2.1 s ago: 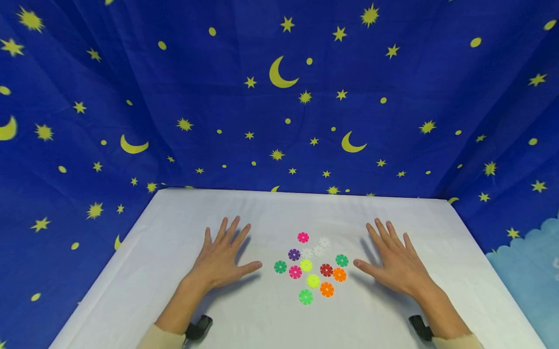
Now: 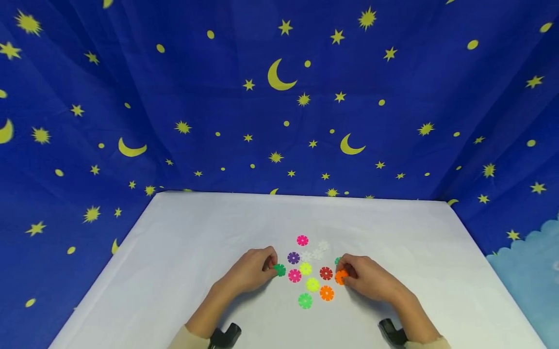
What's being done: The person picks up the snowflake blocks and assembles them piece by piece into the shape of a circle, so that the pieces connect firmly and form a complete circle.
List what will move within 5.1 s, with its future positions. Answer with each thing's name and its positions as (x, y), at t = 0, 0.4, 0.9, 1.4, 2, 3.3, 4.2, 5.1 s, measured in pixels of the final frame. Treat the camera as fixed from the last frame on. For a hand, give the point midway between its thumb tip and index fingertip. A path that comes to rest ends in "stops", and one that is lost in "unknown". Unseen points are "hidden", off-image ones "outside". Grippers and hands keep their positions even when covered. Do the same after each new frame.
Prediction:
teal snowflake block: (279, 270) (280, 268) (287, 264) (294, 267) (301, 273) stops
orange snowflake block: (341, 277) (341, 275) (333, 267) (327, 265) (316, 272) stops
left hand: (274, 270) (277, 271) (285, 266) (291, 270) (299, 276) stops
right hand: (338, 277) (339, 275) (333, 270) (327, 268) (316, 276) (312, 278) (319, 268) (322, 270)

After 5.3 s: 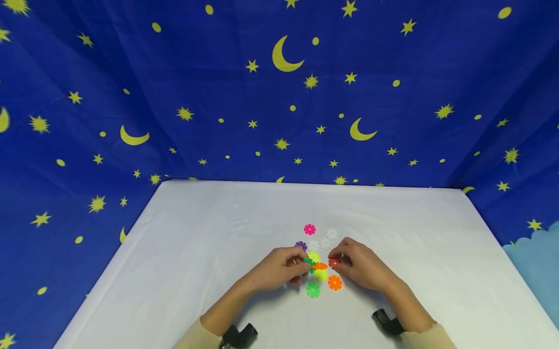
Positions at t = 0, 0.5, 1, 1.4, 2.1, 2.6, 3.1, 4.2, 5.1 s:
teal snowflake block: (309, 265) (307, 261) (306, 260) (305, 255) (306, 258) (307, 257) (306, 255) (300, 247) (300, 249)
orange snowflake block: (320, 267) (318, 263) (316, 261) (316, 257) (317, 261) (317, 260) (317, 258) (307, 259) (302, 261)
red snowflake block: (334, 263) (337, 265) (335, 262) (333, 257) (327, 257) (325, 257) (323, 255) (313, 267) (304, 273)
left hand: (307, 268) (306, 267) (305, 266) (305, 260) (305, 265) (307, 264) (307, 260) (302, 251) (301, 253)
right hand: (330, 264) (332, 270) (331, 265) (329, 256) (322, 258) (321, 260) (320, 257) (318, 264) (348, 250)

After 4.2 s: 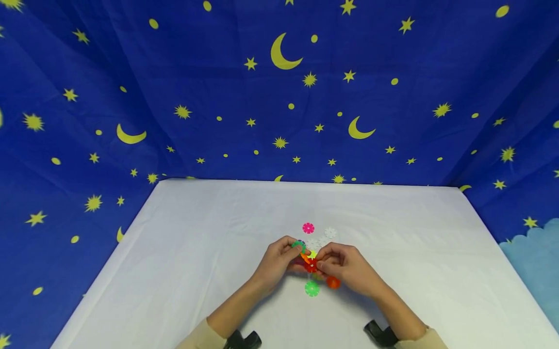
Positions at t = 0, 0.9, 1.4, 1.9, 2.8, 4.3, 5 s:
teal snowflake block: (299, 245) (299, 248) (301, 253) (302, 258) (305, 261) (306, 268) (306, 270)
orange snowflake block: (306, 258) (301, 260) (298, 262) (295, 265) (298, 268) (298, 274) (297, 275)
red snowflake block: (312, 266) (303, 272) (296, 274) (291, 276) (293, 281) (293, 285) (292, 287)
teal snowflake block: hidden (348, 251) (345, 251) (334, 252) (327, 256) (313, 265) (311, 268)
left hand: (301, 250) (300, 251) (300, 252) (302, 255) (303, 261) (305, 266) (304, 269)
right hand: (317, 263) (346, 248) (344, 251) (335, 255) (328, 257) (315, 268) (313, 270)

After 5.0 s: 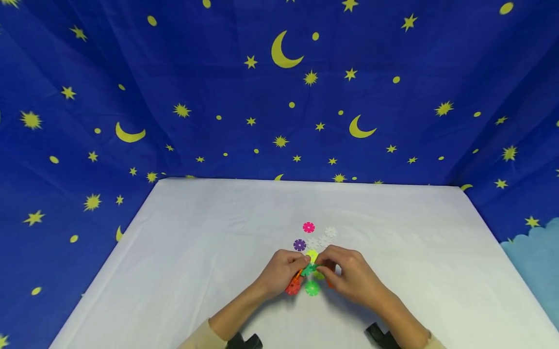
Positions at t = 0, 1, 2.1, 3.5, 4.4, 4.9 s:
teal snowflake block: (312, 268) (311, 255) (309, 254) (310, 258) stops
neon yellow snowflake block: (319, 274) (319, 274) (325, 278) (324, 257) stops
left hand: (305, 269) (301, 258) (300, 258) (305, 256) stops
right hand: (314, 270) (316, 262) (322, 278) (323, 253) (320, 257) (319, 256)

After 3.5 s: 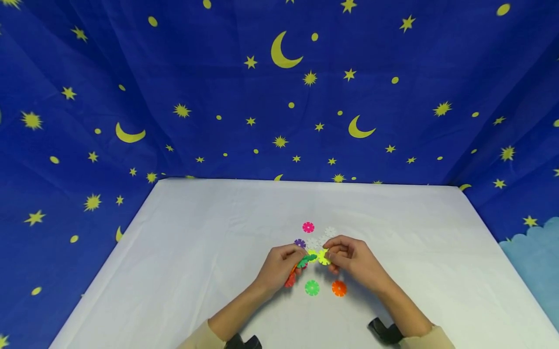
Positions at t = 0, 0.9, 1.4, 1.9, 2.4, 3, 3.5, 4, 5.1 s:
orange snowflake block: (293, 271) hidden hidden hidden hidden (298, 282) (295, 279) stops
red snowflake block: (290, 280) (290, 283) (292, 285) (290, 285) (293, 285) (294, 293) (291, 291) stops
neon yellow snowflake block: (324, 257) (321, 260) (321, 260) (319, 260) (319, 258) (314, 259) (310, 255) stops
right hand: (323, 252) (319, 256) (319, 255) (318, 257) (318, 253) (317, 255) (323, 263) (333, 284) (340, 287)

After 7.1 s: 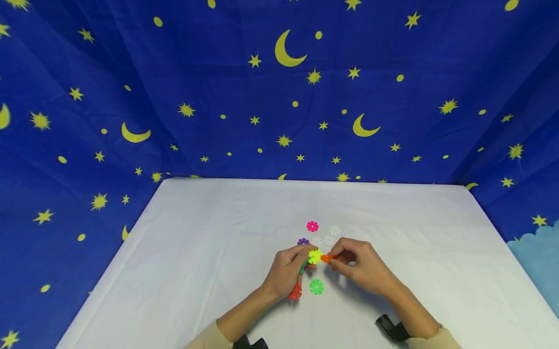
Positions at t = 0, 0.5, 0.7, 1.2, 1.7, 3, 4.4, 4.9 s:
neon yellow snowflake block: (314, 257) (315, 260) (315, 260) (313, 255) (307, 249) (306, 252) (302, 254) (303, 256)
orange snowflake block: (327, 258) (325, 260) (324, 261) (322, 254) (316, 248) (314, 249) (317, 255) (317, 256)
light green snowflake block: (316, 287) (316, 287) (316, 287) (316, 287) (316, 287) (325, 258) stops
right hand: (328, 263) (327, 265) (326, 266) (323, 259) (315, 281) (324, 256) (323, 251) (322, 252)

